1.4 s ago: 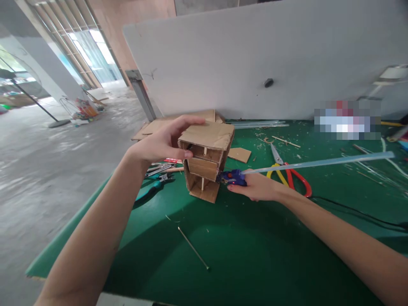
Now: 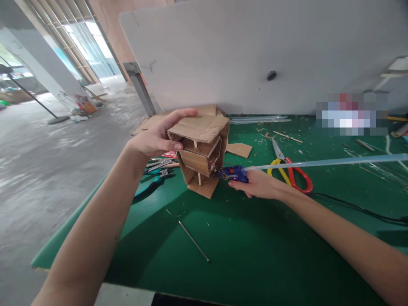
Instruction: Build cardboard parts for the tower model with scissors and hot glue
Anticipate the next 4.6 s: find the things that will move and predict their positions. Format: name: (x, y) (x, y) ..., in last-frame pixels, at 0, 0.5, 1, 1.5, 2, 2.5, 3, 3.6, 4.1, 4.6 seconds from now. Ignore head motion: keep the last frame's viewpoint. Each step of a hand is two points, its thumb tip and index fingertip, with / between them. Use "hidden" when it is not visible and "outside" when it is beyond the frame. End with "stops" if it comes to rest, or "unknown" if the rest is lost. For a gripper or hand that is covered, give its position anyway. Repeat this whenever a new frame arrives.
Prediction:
cardboard tower model: (200, 155) (199, 154) (203, 156) (202, 155) (198, 153) (197, 154) (201, 155) (205, 147) stops
blue hot glue gun: (235, 174) (235, 175) (224, 190) (218, 194) (230, 185) (232, 175) (233, 173) (237, 167) (226, 174) (235, 167)
left hand: (183, 151)/(196, 114) (181, 148)/(194, 113) (187, 153)/(200, 118) (185, 154)/(199, 118) (179, 151)/(191, 116) (179, 152)/(193, 116) (184, 154)/(199, 117) (194, 145)/(202, 111) stops
right hand: (229, 183)/(237, 189) (228, 185)/(241, 192) (229, 193)/(232, 192) (228, 198)/(230, 194) (229, 190)/(235, 192) (226, 183)/(238, 190) (225, 182)/(229, 184) (231, 176)/(240, 184) (225, 180)/(227, 182) (228, 175)/(237, 183)

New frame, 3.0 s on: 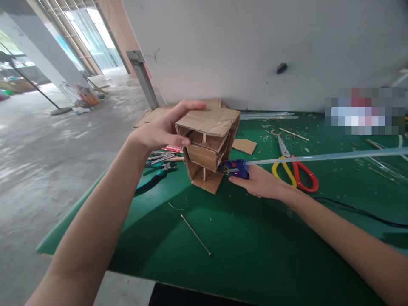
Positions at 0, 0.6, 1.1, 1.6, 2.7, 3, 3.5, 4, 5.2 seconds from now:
cardboard tower model: (207, 150) (212, 141) (214, 142) (212, 142) (213, 143) (213, 143) (213, 143) (213, 143) (192, 124)
blue hot glue gun: (237, 169) (242, 163) (230, 171) (240, 163) (238, 162) (238, 163) (239, 162) (238, 164) (272, 152)
left hand: (190, 148)/(206, 109) (200, 138)/(210, 103) (204, 139)/(213, 102) (202, 139)/(211, 101) (202, 139)/(211, 101) (201, 140)/(211, 100) (200, 141)/(211, 101) (200, 141)/(210, 101) (179, 119)/(180, 76)
right hand: (230, 178)/(233, 181) (235, 172)/(244, 181) (229, 176)/(231, 179) (233, 171)/(241, 179) (232, 171)/(237, 174) (231, 171)/(238, 175) (231, 171)/(237, 175) (231, 172)/(237, 175) (260, 159)/(258, 159)

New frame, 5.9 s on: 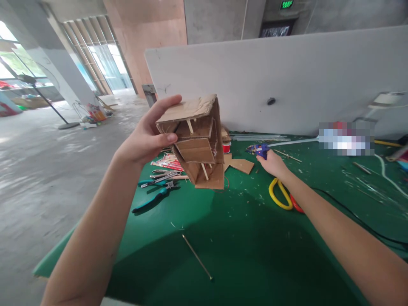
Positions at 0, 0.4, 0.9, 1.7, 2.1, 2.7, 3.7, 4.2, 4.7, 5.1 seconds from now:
cardboard tower model: (196, 144) (201, 145) (205, 149) (206, 153) (205, 154) (209, 154) (215, 158) (216, 160) (213, 159) (212, 159)
blue hot glue gun: (259, 151) (259, 153) (259, 154) (256, 153) (265, 156) (270, 156) stops
left hand: (177, 141)/(181, 99) (181, 135)/(184, 104) (189, 141)/(192, 110) (195, 146)/(198, 116) (194, 147)/(197, 117) (197, 148)/(201, 118) (206, 153)/(211, 122) (207, 153)/(212, 123) (204, 152)/(209, 122) (203, 152)/(207, 122)
right hand: (258, 156)/(262, 153) (259, 159)/(262, 157) (263, 161)/(265, 163) (261, 159)/(262, 155) (275, 159)/(273, 155) (241, 168)/(239, 168) (233, 162)/(235, 162) (233, 160)/(235, 160) (243, 166)/(238, 167) (242, 166)/(239, 167)

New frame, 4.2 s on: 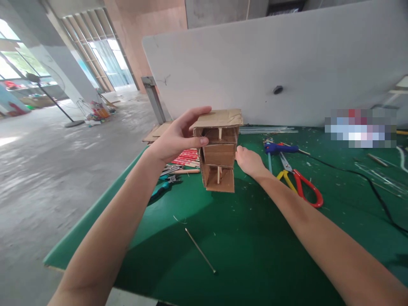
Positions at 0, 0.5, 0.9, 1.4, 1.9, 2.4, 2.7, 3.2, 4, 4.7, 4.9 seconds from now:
cardboard tower model: (218, 151) (215, 150) (214, 150) (213, 151) (204, 140) (200, 132) (199, 130) (197, 128) (200, 120) (227, 116) (232, 119)
left hand: (208, 143)/(213, 111) (204, 142)/(210, 110) (204, 142)/(208, 110) (205, 144)/(207, 111) (189, 126)/(188, 98) (176, 112)/(170, 90) (177, 114)/(167, 92) (173, 114)/(170, 115) (173, 112)/(170, 115) (211, 134)/(204, 133) (219, 147)/(213, 141)
right hand: (237, 154)/(239, 154) (247, 159)/(242, 160) (246, 160)/(243, 160) (247, 158)/(244, 158) (242, 153)/(237, 157) (238, 154)/(231, 156) (225, 170)/(214, 158) (226, 156)/(228, 156) (227, 148)/(224, 140) (271, 112)/(258, 117) (275, 109)/(267, 112)

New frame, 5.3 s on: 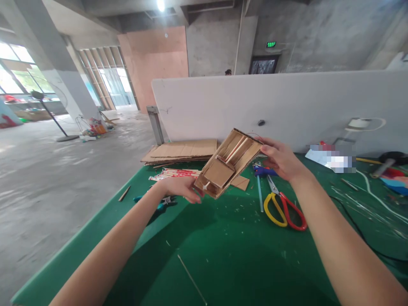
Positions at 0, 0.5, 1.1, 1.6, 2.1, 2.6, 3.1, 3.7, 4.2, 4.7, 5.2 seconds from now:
cardboard tower model: (228, 163) (220, 185) (219, 184) (213, 185) (212, 184) (235, 202) (229, 202) stops
red string: hidden hidden hidden (232, 165) (244, 148) (255, 148) (239, 143) (255, 123) (236, 132) (260, 146) (269, 136)
left hand: (200, 202)/(209, 191) (207, 171)/(209, 142) (222, 183)/(221, 146) (215, 151)/(219, 151) (211, 148)/(216, 148) (239, 163)/(247, 165) (231, 162)/(238, 163) (231, 163)/(236, 162) (230, 162)/(236, 162) (226, 164)/(233, 164) (229, 163)/(235, 166)
right hand: (258, 146)/(251, 140) (232, 176)/(224, 154) (236, 179)/(233, 165) (242, 169)/(240, 170) (258, 148)/(255, 151) (265, 132)/(261, 137) (247, 125)/(245, 131) (275, 81)/(269, 75) (253, 127)/(252, 130) (271, 137)/(265, 140) unknown

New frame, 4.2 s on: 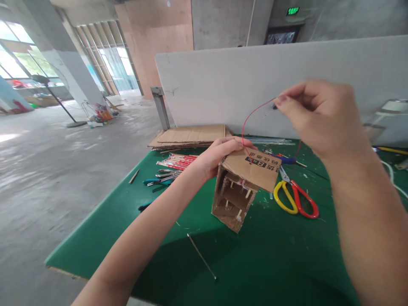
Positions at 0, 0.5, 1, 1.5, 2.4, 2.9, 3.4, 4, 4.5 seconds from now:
cardboard tower model: (241, 188) (241, 188) (243, 188) (243, 189) (232, 171) (236, 170) stops
red string: (255, 110) (279, 129) (294, 116) (320, 93) hidden hidden hidden hidden hidden
left hand: (246, 145)/(252, 145) (241, 147)/(249, 148) (244, 146)/(250, 150) (245, 146)/(250, 150) (219, 131)/(224, 134) (220, 125)/(226, 130) (235, 144)/(232, 133) stops
right hand: (277, 103)/(275, 108) (294, 117)/(286, 122) unknown

